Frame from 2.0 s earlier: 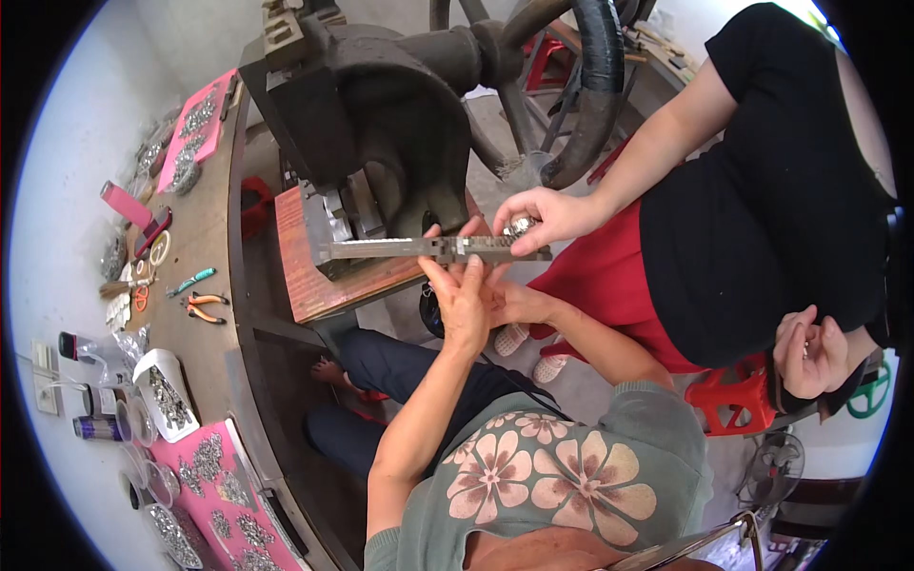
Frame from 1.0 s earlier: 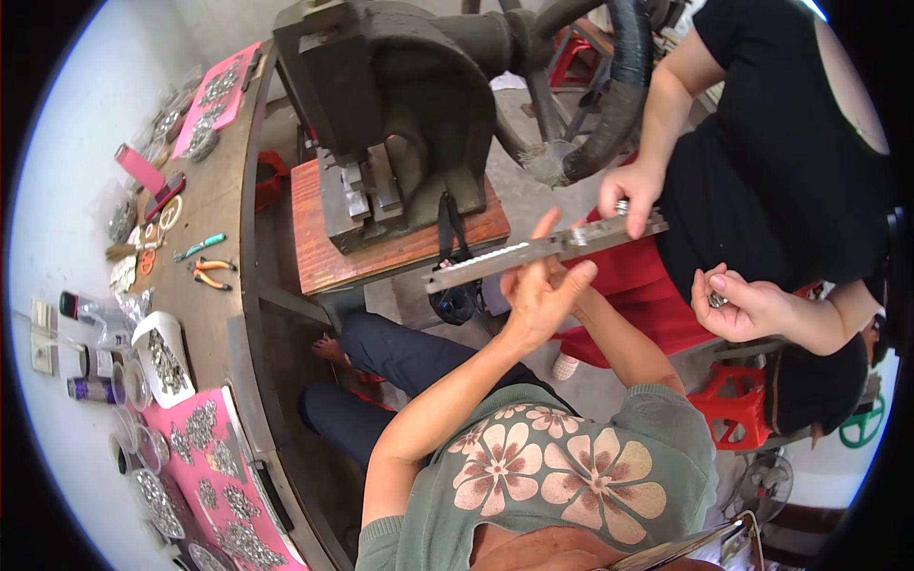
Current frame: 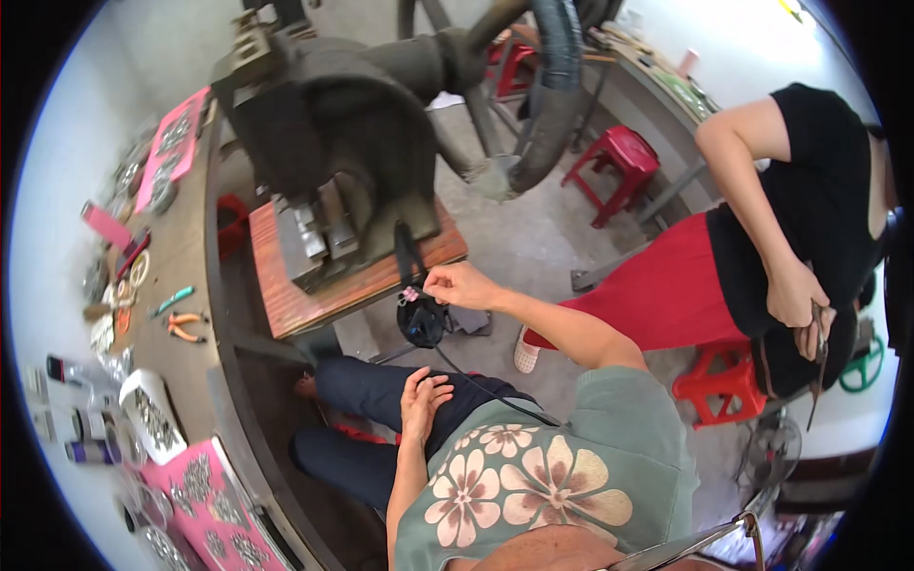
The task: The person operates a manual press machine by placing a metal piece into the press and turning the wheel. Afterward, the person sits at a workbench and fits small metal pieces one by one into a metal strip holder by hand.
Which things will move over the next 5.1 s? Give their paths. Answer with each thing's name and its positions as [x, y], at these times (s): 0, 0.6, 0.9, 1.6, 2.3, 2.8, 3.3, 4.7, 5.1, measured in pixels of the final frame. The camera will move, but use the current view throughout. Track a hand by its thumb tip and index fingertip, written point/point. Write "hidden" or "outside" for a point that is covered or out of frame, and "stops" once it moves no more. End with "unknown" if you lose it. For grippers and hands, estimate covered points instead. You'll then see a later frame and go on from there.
left hand: [429, 379]/[430, 367] [429, 376]/[431, 364] [392, 351]/[391, 339] [410, 354]/[405, 344] stops
right hand: [433, 290]/[434, 286] [604, 347]/[602, 341] [622, 359]/[625, 349] [675, 144]/[710, 134] [532, 351]/[530, 344] [559, 299]/[558, 279] [705, 206]/[731, 196] [531, 361]/[529, 355] [664, 179]/[684, 161]

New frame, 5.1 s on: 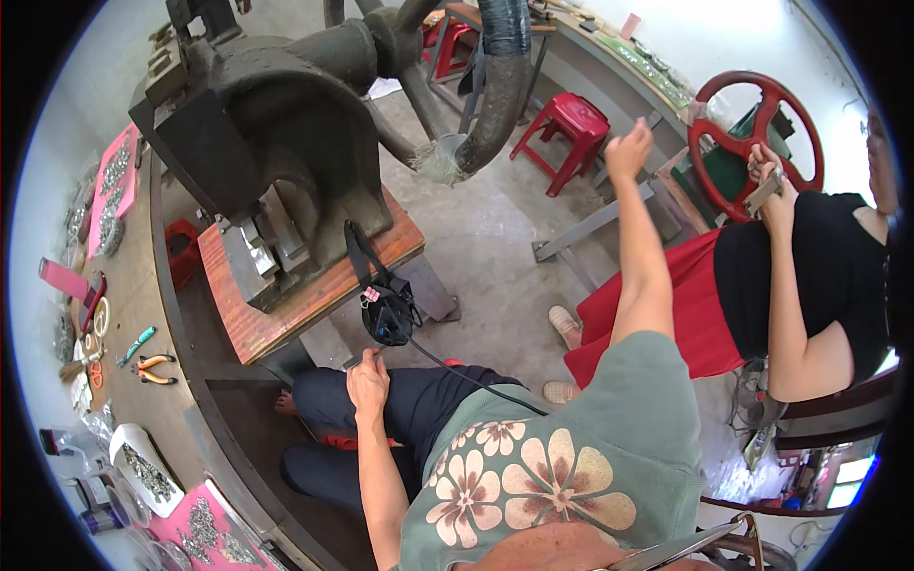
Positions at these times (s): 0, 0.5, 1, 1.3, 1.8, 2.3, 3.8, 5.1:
hinged metal strip holder: [274, 555] [274, 555] [274, 555] [274, 555] [274, 555] [274, 555] [274, 555] outside
left hand: [380, 359]/[375, 353] [384, 359]/[380, 355] [383, 362]/[379, 359] [383, 360]/[380, 355] [379, 363]/[375, 357] [380, 360]/[377, 354] [374, 438]/[364, 433] outside
right hand: [610, 139]/[629, 119] [464, 303]/[457, 297] [423, 307]/[416, 297] [428, 302]/[422, 294] [570, 284]/[575, 292] [607, 309]/[610, 310] [288, 496]/[285, 494] [290, 537]/[267, 540]

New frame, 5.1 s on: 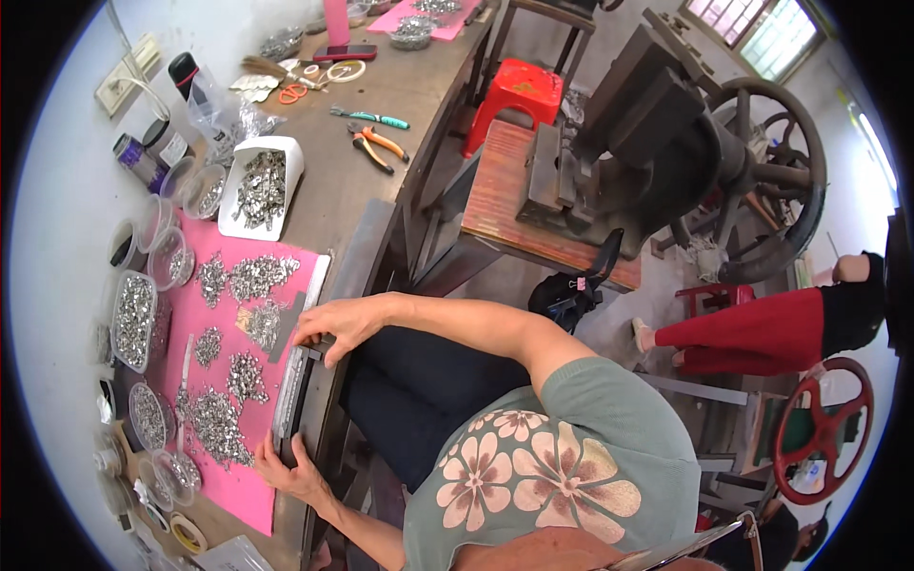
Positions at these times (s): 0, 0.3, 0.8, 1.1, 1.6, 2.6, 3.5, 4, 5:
hinged metal strip holder: [293, 400] [293, 389] [495, 225] [558, 196] [526, 185] [554, 192] [561, 193] [562, 191] [565, 187]
left hand: [289, 437]/[268, 433] [284, 433]/[267, 429] [445, 225]/[443, 199] [518, 176]/[526, 155] [517, 156]/[524, 147] [560, 237]/[547, 170] [569, 245]/[550, 172] [576, 235]/[560, 168] [581, 219]/[566, 160]
right hand: [323, 365]/[296, 345] [331, 375]/[301, 354] [538, 256]/[547, 229] [570, 236]/[590, 223] [518, 220]/[547, 206] [649, 452]/[652, 438] [750, 276]/[749, 263] [794, 225]/[797, 224] [785, 240]/[793, 241]

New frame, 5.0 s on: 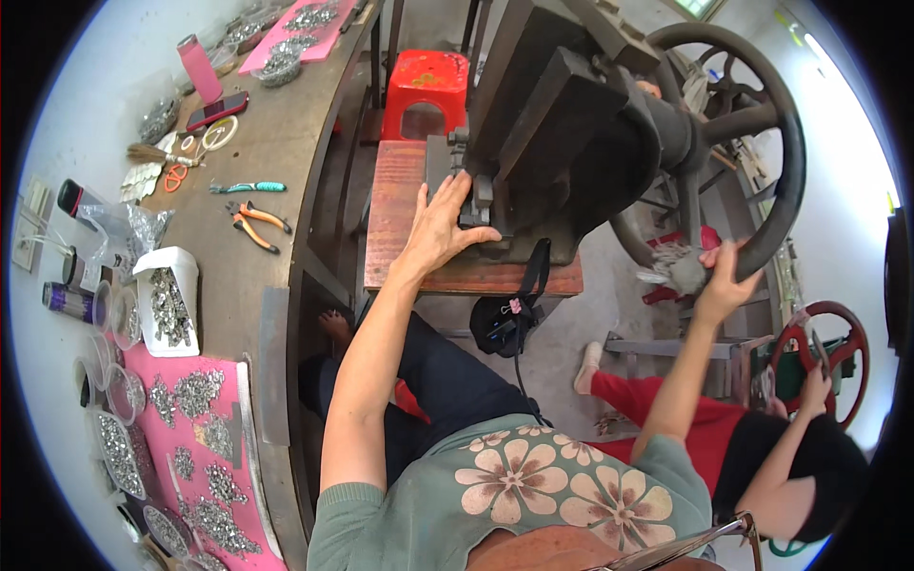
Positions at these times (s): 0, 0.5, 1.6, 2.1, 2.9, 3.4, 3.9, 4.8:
hinged metal strip holder: [473, 207] [452, 201] hidden [450, 199] [456, 198] [455, 199] [455, 200] [463, 204]
large dark press handwheel: [707, 143] [703, 161] [699, 161] [698, 158] stops
left hand: [499, 239]/[469, 173] [475, 237]/[449, 174] unknown
right hand: [752, 225]/[761, 221] [756, 98]/[767, 90] [755, 80]/[764, 70] [754, 83]/[761, 72] [751, 81]/[760, 72] [740, 78]/[757, 65] [753, 84]/[765, 74] [758, 89]/[763, 69]

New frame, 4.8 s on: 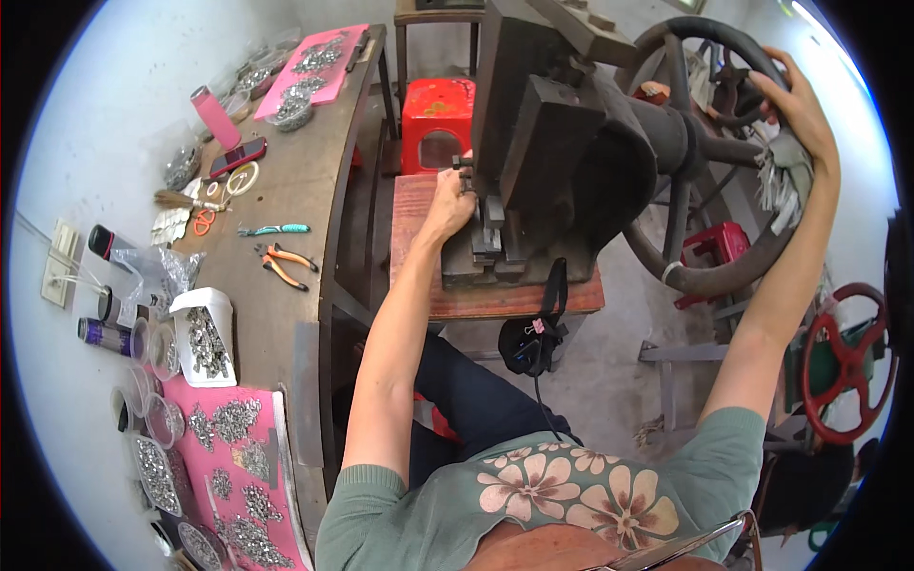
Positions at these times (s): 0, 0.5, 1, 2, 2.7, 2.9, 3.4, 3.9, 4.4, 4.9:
hinged metal strip holder: [481, 228] [489, 224] [411, 300] [299, 458] [290, 474] [291, 473] [294, 472] [297, 472] [294, 492] [308, 536]
left hand: [468, 190]/[472, 153] [484, 240]/[477, 212] [411, 315]/[393, 304] [306, 466]/[296, 468] [300, 468]/[287, 473] [293, 457]/[283, 465] [293, 456]/[280, 462] [301, 459]/[287, 461] [307, 496]/[290, 496] outside/[319, 560]
right hand: [753, 74]/[756, 51] [757, 74]/[760, 49] [498, 299]/[482, 251] [304, 430]/[281, 425] [293, 452]/[268, 437] [294, 457]/[270, 428] [303, 467]/[272, 444] [303, 469]/[274, 450] [305, 468]/[275, 455] [309, 468]/[285, 458]

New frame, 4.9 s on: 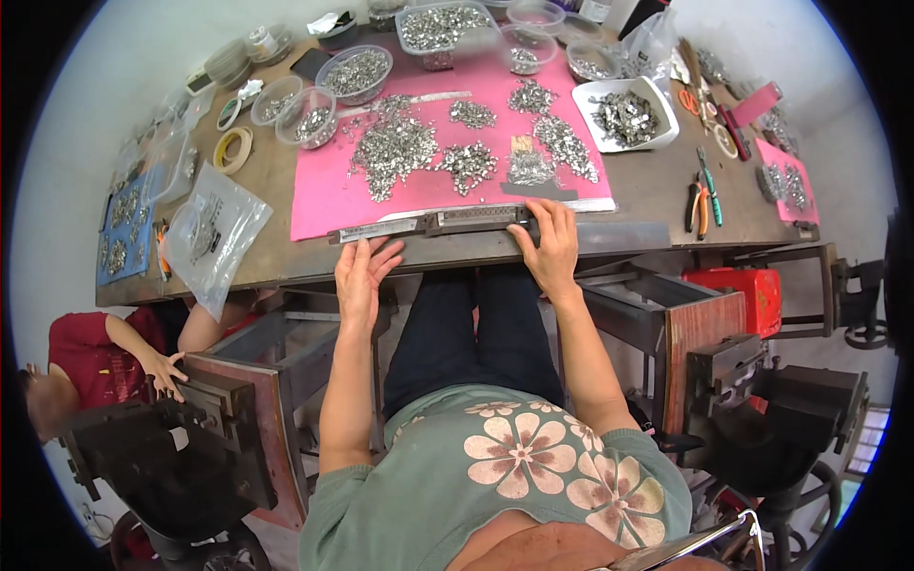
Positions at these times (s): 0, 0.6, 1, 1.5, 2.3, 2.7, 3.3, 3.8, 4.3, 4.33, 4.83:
hinged metal strip holder: [433, 223] [434, 220] [450, 222] [437, 213] [438, 210] [445, 207] [436, 220] stops
small thin metal strip: hidden hidden hidden hidden hidden hidden [460, 251] [478, 264] [495, 260] [495, 261] [625, 144]
left hand: [354, 236]/[369, 226] [457, 221]/[456, 212] [465, 216]/[465, 200] [462, 208]/[463, 195] [469, 207]/[471, 197] [455, 206]/[455, 195] [465, 255]/[458, 251] [471, 261]/[474, 256] [471, 267]/[473, 264] [473, 267]/[474, 265] [465, 261]/[466, 266]
right hand: [514, 225]/[530, 200] [520, 219]/[529, 197] [507, 216]/[509, 210] [496, 203]/[503, 199] [494, 217]/[502, 209] [466, 210]/[477, 202] [471, 262]/[473, 243] [490, 269]/[497, 263] [515, 260]/[519, 253] [518, 260]/[522, 253] [628, 144]/[629, 138]

